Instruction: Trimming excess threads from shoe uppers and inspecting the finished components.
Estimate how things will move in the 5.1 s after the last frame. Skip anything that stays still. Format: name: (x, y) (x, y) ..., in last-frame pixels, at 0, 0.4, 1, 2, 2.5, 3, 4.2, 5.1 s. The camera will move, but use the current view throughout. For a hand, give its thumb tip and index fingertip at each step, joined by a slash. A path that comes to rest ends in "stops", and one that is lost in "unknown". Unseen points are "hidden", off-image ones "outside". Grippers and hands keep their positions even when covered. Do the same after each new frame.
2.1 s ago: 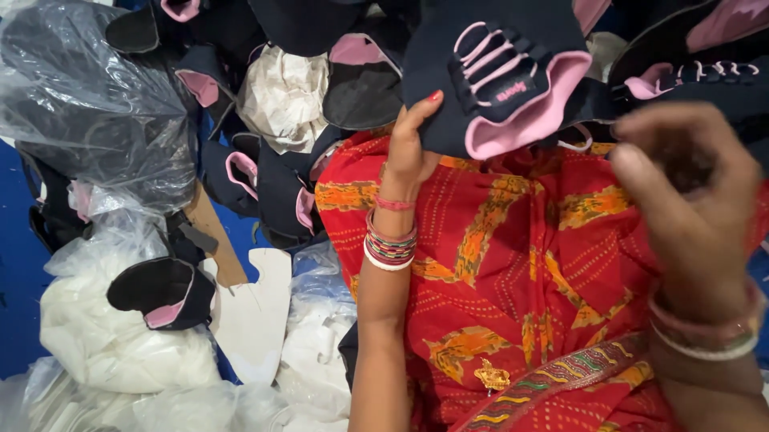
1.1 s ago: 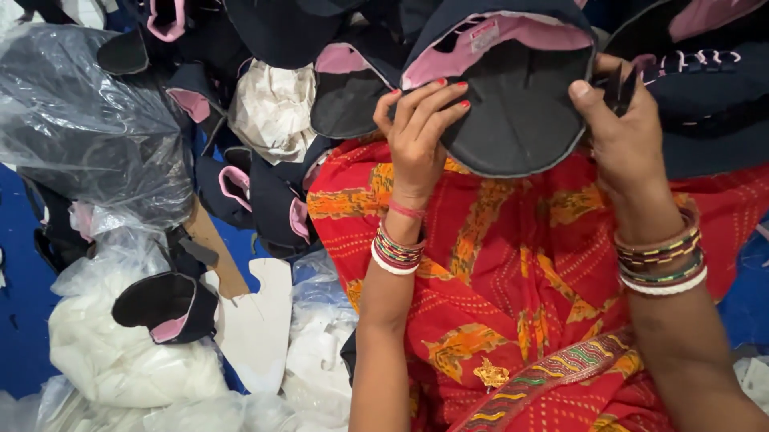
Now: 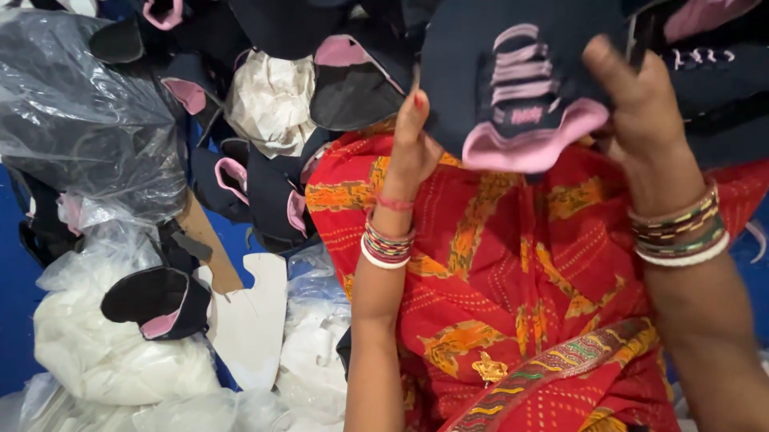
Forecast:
navy shoe upper with pink laces: (523, 74) (496, 58) (520, 79) hidden hidden hidden hidden hidden
navy shoe upper with pink laces: (457, 15) (457, 15) (457, 15) (457, 15) (457, 15) (464, 20) (498, 129) (526, 119)
black thread snips: (632, 50) (617, 40) (629, 64) (551, 51) (518, 46) outside (614, 124) (656, 81)
left hand: (427, 95)/(441, 71) (414, 106)/(456, 92) (457, 140)/(469, 117) (440, 137)/(453, 129) (433, 91)/(442, 80) (412, 89)/(401, 72) (414, 92)/(432, 88) (356, 73)/(386, 37)
right hand: (570, 56)/(563, 43) (601, 44)/(600, 82) (609, 74)/(604, 64) (566, 20)/outside (500, 50)/(502, 30) outside (547, 126)/(576, 83) (588, 86)/(605, 83)

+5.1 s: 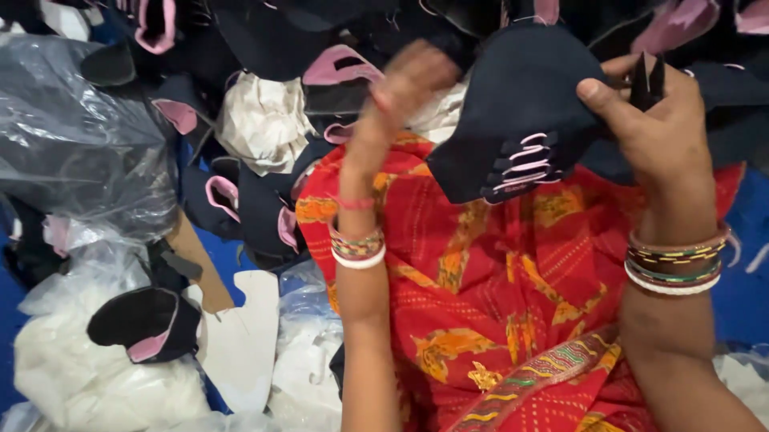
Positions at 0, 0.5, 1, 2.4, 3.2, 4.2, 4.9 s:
navy shoe upper with pink laces: (526, 118) (529, 101) (509, 82) (515, 81) (512, 83) (511, 82) (504, 88)
black thread snips: (646, 84) (658, 53) (623, 134) hidden hidden (594, 123) (611, 102)
left hand: (366, 73)/(394, 41) (495, 145)/(504, 123) (468, 116)/(468, 85) (486, 116)/(487, 96) (495, 127)/(488, 91) (488, 123)/(478, 88) (495, 131)/(487, 92)
right hand: (584, 88)/(599, 87) (587, 45)/(606, 34) (580, 110)/(587, 106) (534, 122)/(544, 118) (527, 124)/(537, 120) (565, 98)/(564, 87) (525, 119)/(518, 97)

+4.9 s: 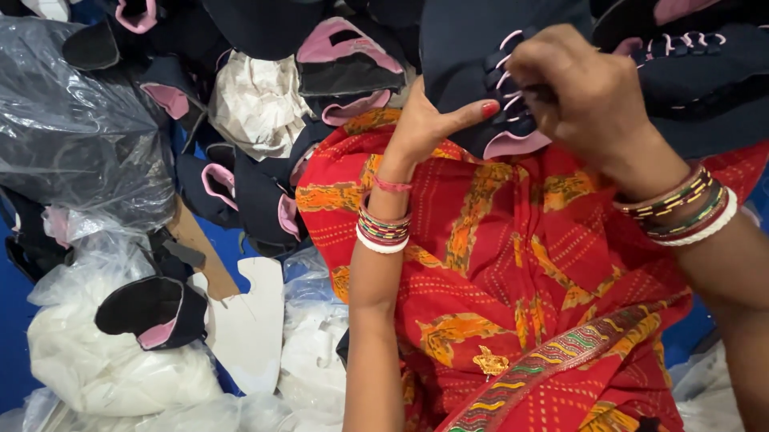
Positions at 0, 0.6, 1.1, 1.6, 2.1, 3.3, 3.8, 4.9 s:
navy shoe upper with pink laces: (499, 62) (508, 65) (507, 71) (509, 69) (500, 77) (510, 86) (506, 81) (510, 70)
black thread snips: (615, 73) (631, 52) (625, 63) (618, 73) hidden (558, 53) (578, 78) (618, 91)
left hand: (490, 109)/(481, 67) (487, 99)/(480, 70) (488, 110)/(480, 73) (485, 107)/(477, 70) (495, 115)/(486, 83) (500, 122)/(496, 101) (489, 99)/(488, 83) (482, 87)/(481, 77)
right hand: (522, 95)/(514, 72) (592, 26)/(595, 27) (571, 97)/(542, 79) (583, 57)/(590, 56) (521, 72)/(523, 56) (523, 69)/(529, 63) (547, 68)/(549, 57) (583, 76)/(586, 72)

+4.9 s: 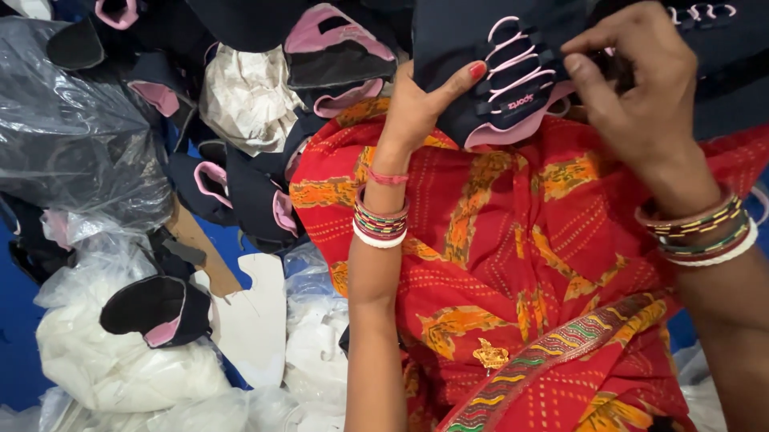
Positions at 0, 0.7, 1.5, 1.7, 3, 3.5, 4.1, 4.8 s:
navy shoe upper with pink laces: (505, 54) (488, 59) (490, 52) (490, 52) (502, 51) (527, 92) (487, 21) (496, 29)
left hand: (476, 73)/(476, 63) (479, 76)/(476, 61) (475, 69)/(475, 58) (477, 68)/(477, 59) (416, 51)/(435, 46) (463, 82)/(476, 62) (407, 38)/(433, 26) (426, 46)/(438, 25)
right hand: (580, 56)/(583, 52) (525, 68)/(518, 52) (520, 44)/(525, 29) (518, 48)/(518, 39) (605, 32)/(596, 16) outside outside outside/(570, 6)

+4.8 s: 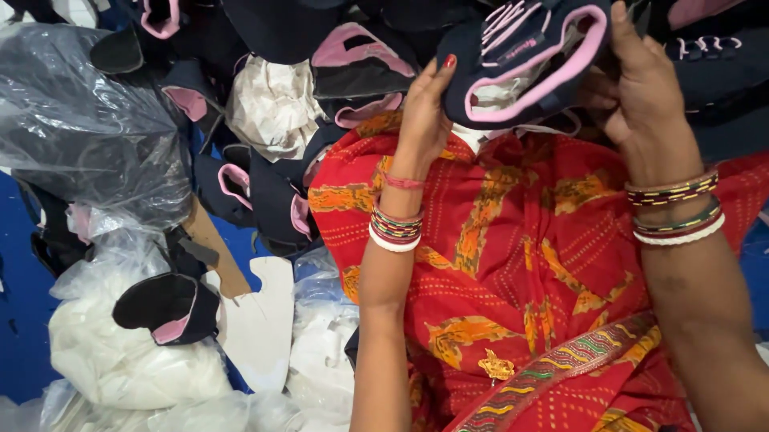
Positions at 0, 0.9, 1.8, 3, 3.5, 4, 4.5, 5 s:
navy shoe upper with pink laces: (519, 50) (544, 86) hidden hidden hidden hidden hidden hidden
navy shoe upper with pink laces: (715, 62) (715, 62) (715, 62) (578, 68) (507, 88) (511, 123) (519, 127) (510, 124)
black thread snips: hidden hidden hidden hidden (639, 153) (636, 127) (640, 103) hidden
left hand: (449, 64)/(462, 45) (473, 77)/(474, 39) (437, 104)/(446, 86) (434, 119)/(484, 96) (430, 142)/(444, 98) (442, 149)/(466, 106) (478, 184)/(493, 147) (486, 174)/(492, 129)
right hand: (625, 9)/(593, 32) (685, 34)/(639, 55) unknown

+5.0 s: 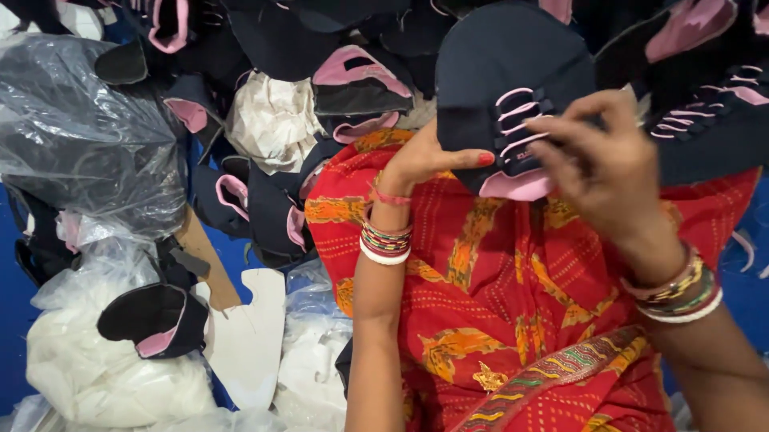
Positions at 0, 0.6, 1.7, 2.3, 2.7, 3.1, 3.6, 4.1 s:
navy shoe upper with pink laces: (514, 102) (510, 95) (497, 75) (433, 51) (434, 54) (446, 59) (476, 59) (483, 73)
black thread snips: hidden hidden (606, 118) (544, 111) (517, 104) (517, 101) (606, 107) (561, 98)
left hand: (486, 161)/(492, 120) (492, 154)/(497, 115) (494, 130)/(487, 93) (465, 99)/(460, 90) (471, 100)/(469, 95) (480, 109)/(475, 97) (483, 113)/(475, 89) (490, 122)/(481, 88)
right hand: (550, 138)/(555, 115) (538, 128)/(548, 118) (578, 102)/(584, 109) (528, 121)/(553, 81) (507, 115)/(526, 89) (513, 112)/(528, 88) (567, 93)/(586, 72) (542, 79)/(546, 66)

